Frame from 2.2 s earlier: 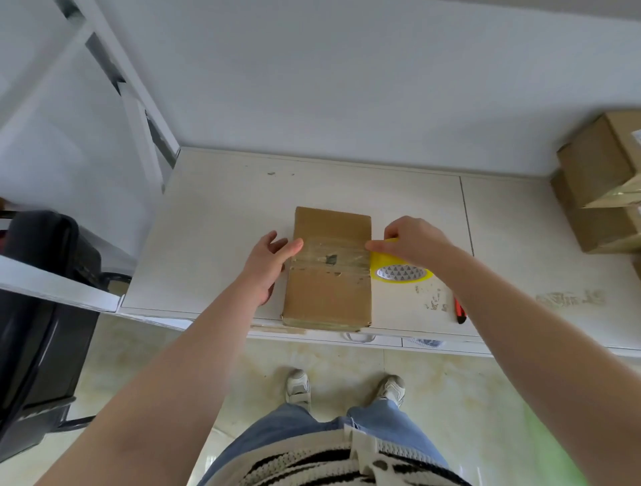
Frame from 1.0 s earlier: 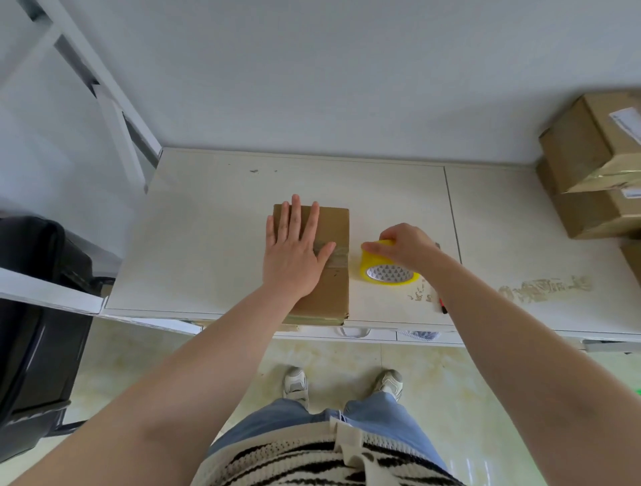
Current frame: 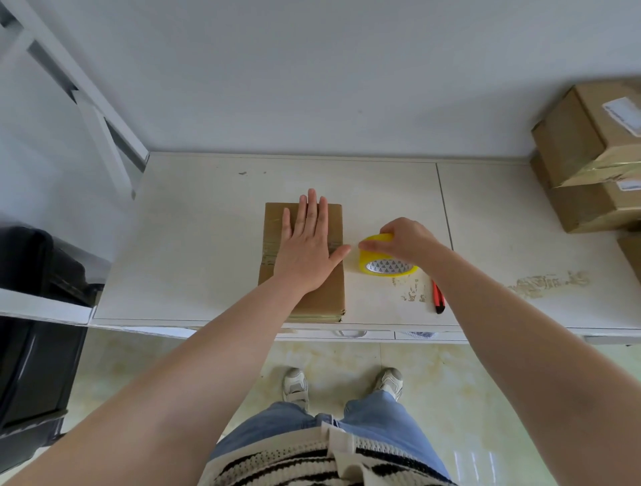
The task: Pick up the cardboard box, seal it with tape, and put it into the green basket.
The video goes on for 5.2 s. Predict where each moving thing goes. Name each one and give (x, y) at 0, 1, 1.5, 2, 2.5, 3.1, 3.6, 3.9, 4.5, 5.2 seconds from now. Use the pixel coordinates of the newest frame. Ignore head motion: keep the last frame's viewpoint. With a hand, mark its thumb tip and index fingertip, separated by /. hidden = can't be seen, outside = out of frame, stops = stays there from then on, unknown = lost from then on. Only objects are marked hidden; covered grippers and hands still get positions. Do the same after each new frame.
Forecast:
yellow tape roll: (387, 258) (402, 258) (384, 257) (384, 257) (384, 257) (384, 257) (384, 257) (379, 257) (398, 273) (384, 265)
red utility knife: (438, 293) (441, 279) (454, 252) (372, 249) (379, 276) (429, 260) (420, 294) stops
left hand: (348, 239)/(319, 195) (421, 239)/(411, 225) (392, 224)/(389, 206) (344, 240)/(313, 195) (343, 241)/(311, 197) (342, 241)/(312, 198) (343, 241)/(312, 198) (343, 242)/(312, 198) (343, 239)/(312, 197) (374, 231)/(367, 236)
right hand: (357, 242)/(383, 248) (439, 249)/(446, 264) (440, 248)/(447, 247) (361, 232)/(365, 242) (368, 263)/(382, 266) (436, 242)/(428, 255) (389, 223)/(381, 210) (361, 245)/(350, 242) (383, 244)/(378, 246) (394, 233)/(392, 230)

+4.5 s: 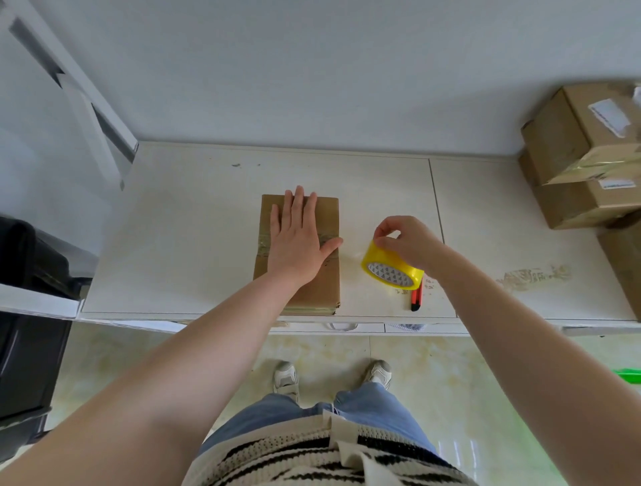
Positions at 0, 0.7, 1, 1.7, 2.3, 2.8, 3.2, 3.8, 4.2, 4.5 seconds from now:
yellow tape roll: (392, 267) (379, 259) (386, 248) (377, 251) (387, 242) (387, 236) (394, 240) (387, 252) stops
left hand: (339, 233)/(308, 190) (371, 225)/(365, 230) (378, 223)/(374, 227) (379, 213)/(376, 207) (374, 203)/(376, 209) (375, 191)/(369, 199) (367, 210)/(372, 201) (299, 229)/(258, 221) (292, 235)/(254, 213) (325, 224)/(314, 185)
right hand: (379, 238)/(374, 240) (390, 227)/(389, 224) (392, 225)/(403, 206) (382, 217)/(383, 221) (399, 210)/(395, 203) (406, 217)/(400, 219) (415, 232)/(412, 236) (335, 235)/(340, 236) (329, 235)/(328, 248) (333, 238)/(327, 247)

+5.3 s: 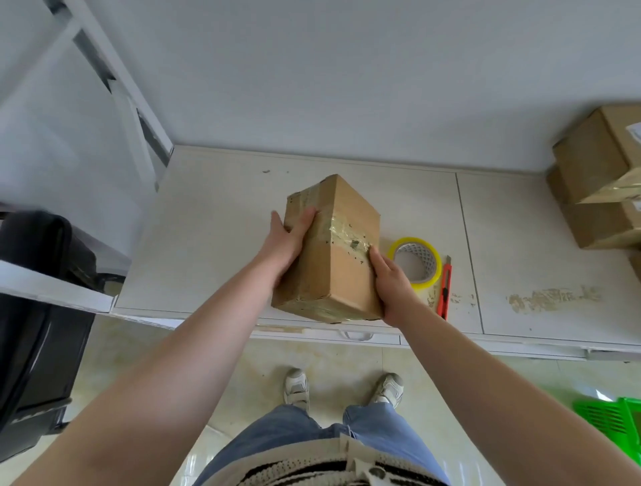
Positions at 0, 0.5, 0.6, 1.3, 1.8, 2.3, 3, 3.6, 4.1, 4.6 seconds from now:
cardboard box with shipping label: (329, 251) (334, 262) (335, 263) (323, 257) (422, 268) outside outside outside outside outside
left hand: (313, 205)/(283, 214) (332, 223)/(309, 187) (339, 224)/(327, 188) (308, 236)/(303, 242) (410, 263)/(381, 225) outside/(626, 369) outside outside outside outside
right hand: (369, 250)/(354, 255) (350, 227)/(358, 221) (350, 229)/(357, 220) (369, 233)/(352, 240) (434, 271)/(425, 258) outside outside outside outside outside

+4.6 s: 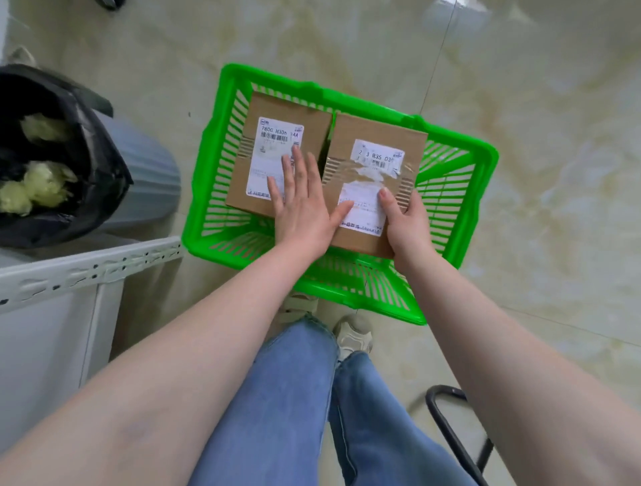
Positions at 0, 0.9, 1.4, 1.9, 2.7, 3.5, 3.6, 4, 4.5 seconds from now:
cardboard box with shipping label: (373, 185) (356, 178) (352, 177) (355, 177) (277, 196) (277, 196) (277, 196) (277, 196) hidden
left hand: (351, 198)/(304, 151) (324, 186)/(287, 147) (319, 186)/(281, 149) (319, 182)/(279, 145) unknown
right hand: (381, 194)/(387, 185) (364, 181)/(375, 175) (358, 180)/(374, 176) (357, 177)/(390, 176) unknown

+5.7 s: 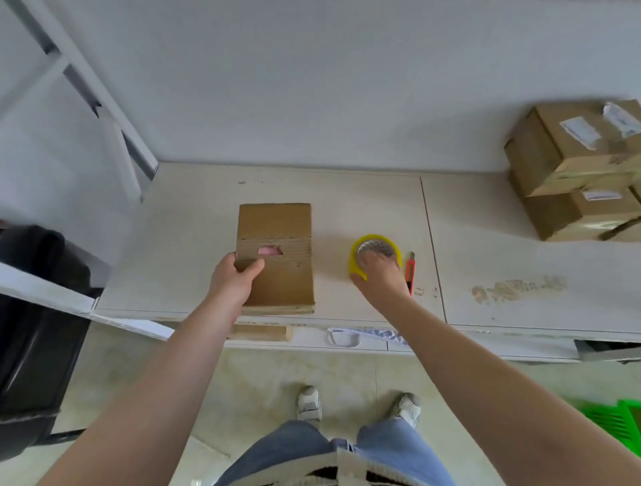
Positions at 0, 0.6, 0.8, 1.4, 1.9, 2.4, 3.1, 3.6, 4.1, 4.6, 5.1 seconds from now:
yellow tape roll: (375, 258) (393, 231) (371, 234) (355, 244) (365, 234) (372, 240) (369, 236) (370, 230) (395, 252) (379, 243) (383, 243)
cardboard box with a hole: (275, 258) (325, 249) stops
left hand: (261, 256)/(252, 253) (314, 230)/(282, 212) (355, 219)/(353, 194) (308, 236)/(317, 227) (312, 238)/(316, 242) (287, 227)/(292, 232) (334, 228)/(331, 225) (321, 235)/(334, 229) (309, 242)/(306, 242) (296, 226)/(308, 223) (288, 223)/(285, 217)
right hand: (356, 272)/(361, 263) (410, 242)/(401, 239) (391, 248)/(381, 244) (388, 251)/(375, 254) (369, 221)/(383, 236) (361, 233)/(385, 237) (363, 225)/(380, 236) (384, 203)/(394, 231) (391, 232)/(406, 246) (370, 233)/(388, 242) (361, 227)/(387, 235)

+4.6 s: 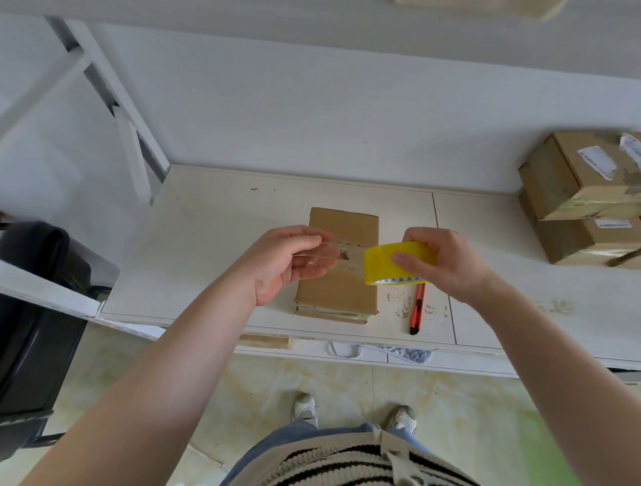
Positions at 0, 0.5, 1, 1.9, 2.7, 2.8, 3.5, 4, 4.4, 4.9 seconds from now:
yellow tape roll: (400, 264) (403, 263) (405, 259) (404, 259) (418, 279) (414, 279) (413, 278) (404, 278) (394, 275) (398, 272)
left hand: (318, 243)/(332, 242) (309, 239)/(307, 233) (302, 244)/(297, 242) (306, 236)/(301, 243) (305, 242)/(304, 263) (304, 249)/(303, 270) (353, 250)/(341, 214) (371, 249)/(359, 215) (365, 240)/(356, 209) (374, 248)/(355, 209)
right hand: (395, 255)/(411, 265) (383, 247)/(408, 257) (377, 232)/(398, 249) (376, 229)/(394, 243) (377, 254)/(408, 265) (374, 257)/(405, 265) (372, 259)/(405, 265) (373, 256)/(401, 268) (370, 258)/(385, 268) (377, 258)/(391, 268)

